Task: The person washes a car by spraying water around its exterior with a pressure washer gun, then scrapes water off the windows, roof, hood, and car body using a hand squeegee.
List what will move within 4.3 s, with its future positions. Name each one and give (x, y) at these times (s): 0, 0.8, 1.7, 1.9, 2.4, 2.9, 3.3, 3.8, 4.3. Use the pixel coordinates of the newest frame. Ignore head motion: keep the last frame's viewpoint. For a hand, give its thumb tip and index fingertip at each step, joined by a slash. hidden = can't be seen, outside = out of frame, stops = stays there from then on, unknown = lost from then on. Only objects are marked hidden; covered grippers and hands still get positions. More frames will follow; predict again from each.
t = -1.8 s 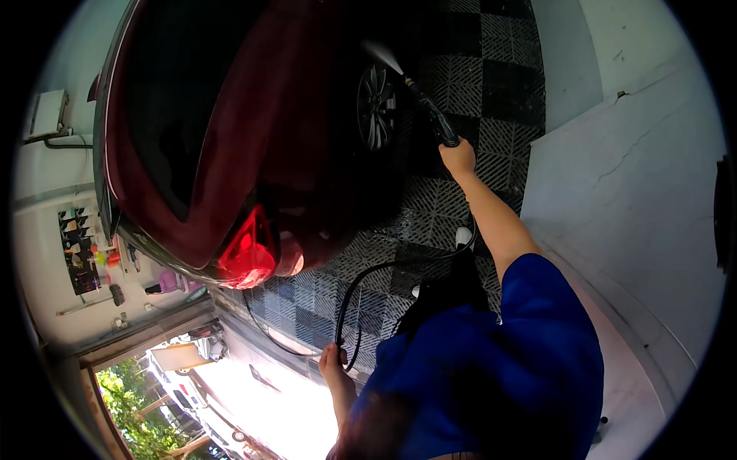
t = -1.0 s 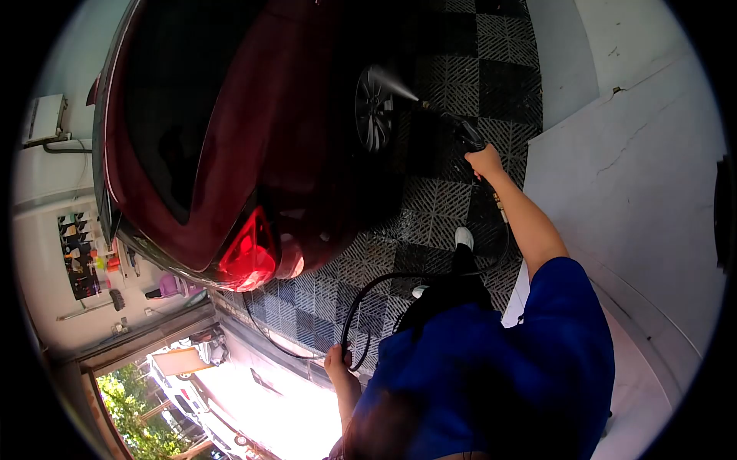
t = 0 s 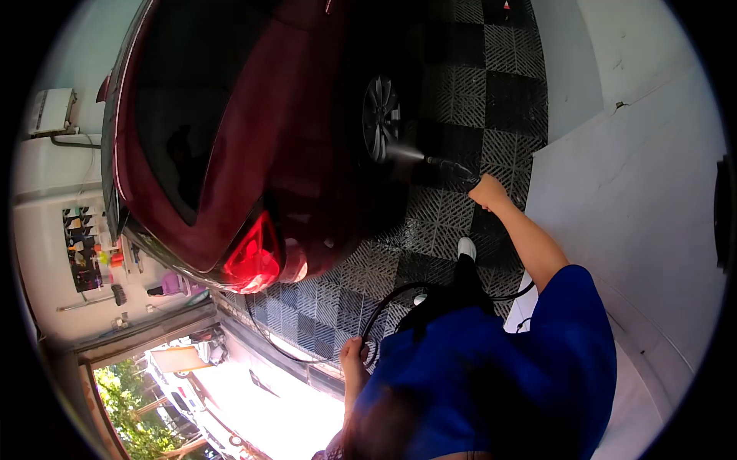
black pressure washer gun: (461, 172) (497, 73) outside hidden outside outside outside outside outside
black pressure hose: (397, 292) (468, 222) outside outside outside outside outside outside outside
left hand: (356, 336)/(366, 340) (392, 262)/(401, 268) (444, 21)/(455, 25) (439, 6)/(448, 9) outside/(442, 2) outside outside outside outside
right hand: (476, 193)/(481, 198) (529, 123)/(537, 124) unknown

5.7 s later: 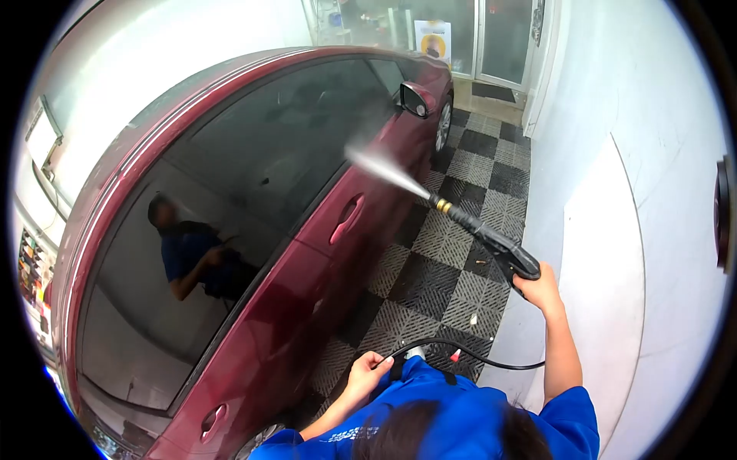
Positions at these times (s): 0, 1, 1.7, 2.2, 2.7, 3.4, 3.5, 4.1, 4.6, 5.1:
black pressure washer gun: (497, 245) (502, 162) (514, 132) (475, 214) (482, 164) (447, 233) (454, 217) (490, 152) (488, 154) (488, 160)
black pressure hose: (443, 342) (473, 230) (458, 212) (485, 240) (434, 245) (458, 264) (455, 267) (420, 241) (416, 232) (392, 213)
left hand: (393, 359)/(387, 364) (436, 251)/(434, 258) (438, 261)/(437, 269) (457, 255)/(451, 261) (438, 295)/(439, 301) (442, 284)/(442, 287) (436, 288)/(436, 291) (400, 292)/(404, 305) (399, 282)/(405, 291) (390, 290)/(388, 290)
right hand: (518, 277)/(522, 278) (517, 183)/(520, 184) (513, 148)/(514, 152) (496, 215)/(496, 216) (480, 178)/(481, 180) (460, 240)/(464, 238) (464, 225)/(468, 226) (485, 163)/(486, 165) stops

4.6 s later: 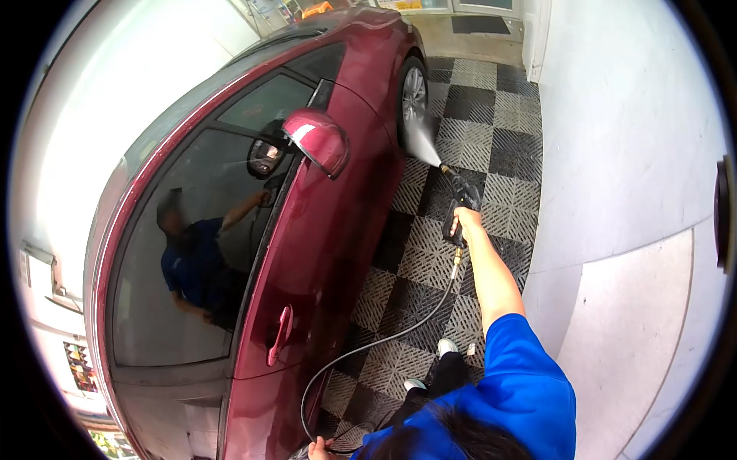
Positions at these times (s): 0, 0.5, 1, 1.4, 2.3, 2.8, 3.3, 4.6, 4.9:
black pressure washer gun: (463, 194) (450, 232) (348, 447) (354, 450) hidden hidden hidden outside outside
black pressure hose: (351, 352) (305, 363) outside outside outside outside outside outside outside
left hand: (318, 437)/(327, 442) outside/(299, 457) outside outside outside outside outside outside outside
right hand: (455, 211)/(455, 215) (445, 229)/(447, 236) (373, 412)/(377, 413) (367, 427)/(370, 425) outside outside outside outside outside

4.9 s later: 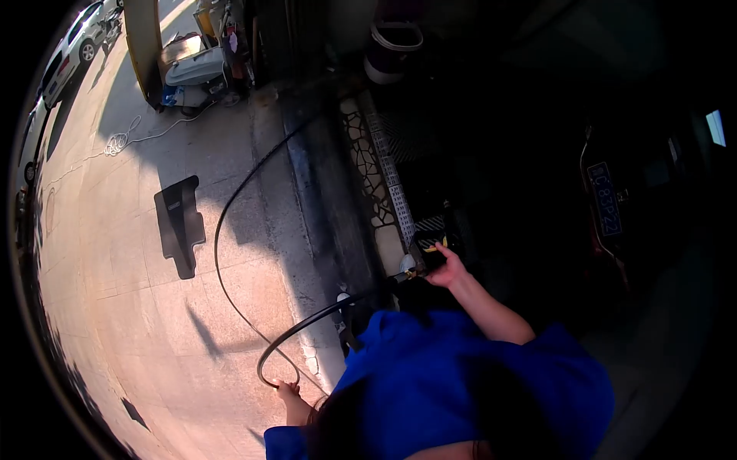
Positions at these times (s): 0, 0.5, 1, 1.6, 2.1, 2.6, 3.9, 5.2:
black pressure washer gun: (424, 256) (514, 96) outside outside outside stops
black pressure hose: (294, 330) (330, 197) (366, 54) (434, 17) (411, 10) stops
left hand: (271, 377)/(279, 379) (310, 231)/(305, 233) (454, 12)/(459, 21) outside outside (491, 21)/(499, 27) (501, 42)/(501, 41) (471, 2)/(469, 4)
right hand: (435, 244)/(422, 246) (504, 108)/(501, 107) (473, 33)/(472, 27) (493, 38)/(494, 42) (505, 31)/(506, 35) (519, 49)/(521, 53) (524, 65)/(526, 64) (498, 29)/(497, 31)

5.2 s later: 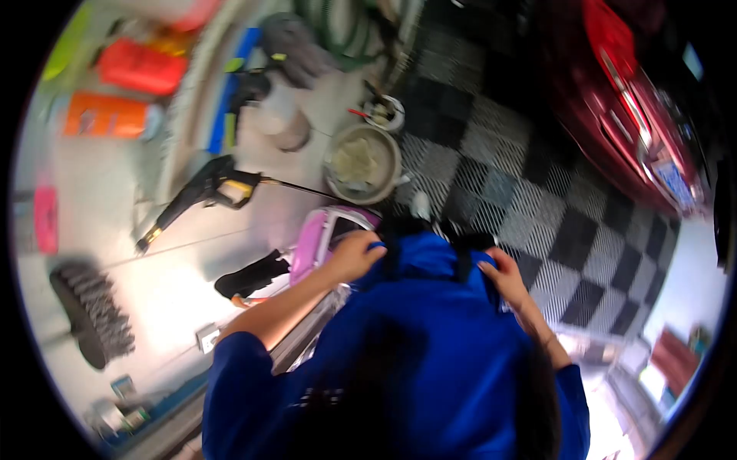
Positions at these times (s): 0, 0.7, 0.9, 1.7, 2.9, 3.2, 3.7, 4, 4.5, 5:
blue hand squeegee: (230, 94) (230, 94) (230, 92) hidden hidden hidden hidden (714, 223) (672, 221) (684, 197)
left hand: (382, 251)/(378, 238) (227, 157)/(212, 150) (204, 132)/(185, 136) unknown
right hand: (481, 265)/(481, 261) (506, 233)/(513, 236) (483, 218)/(489, 217) unknown

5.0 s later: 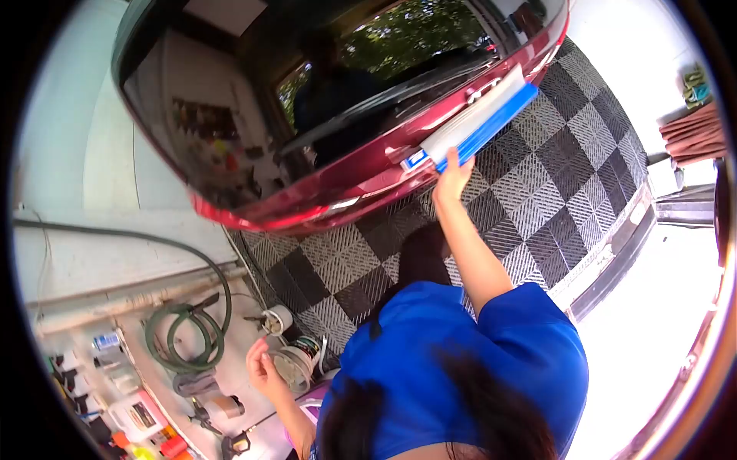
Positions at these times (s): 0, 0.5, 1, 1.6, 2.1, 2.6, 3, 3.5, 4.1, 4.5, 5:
blue hand squeegee: (481, 121) (350, 219) (283, 240) (204, 250) (107, 67) (149, 165) (201, 166) (161, 202) (102, 71) outside outside
left hand: (265, 352)/(267, 345) (168, 313)/(168, 308) (154, 306)/(156, 303) (127, 203)/(128, 201) (118, 154)/(120, 151) (128, 127)/(131, 124) (134, 122)/(136, 122) (129, 144)/(130, 143) (105, 60)/(111, 42) outside outside
right hand: (457, 149)/(464, 145) (327, 226)/(333, 228) (285, 237)/(280, 236) (204, 240)/(210, 252) (123, 93)/(116, 84) (159, 152)/(153, 163) (191, 169)/(192, 178) (160, 183)/(161, 203) (142, 140)/(135, 142) (147, 141)/(148, 141) (152, 143)/(156, 143)

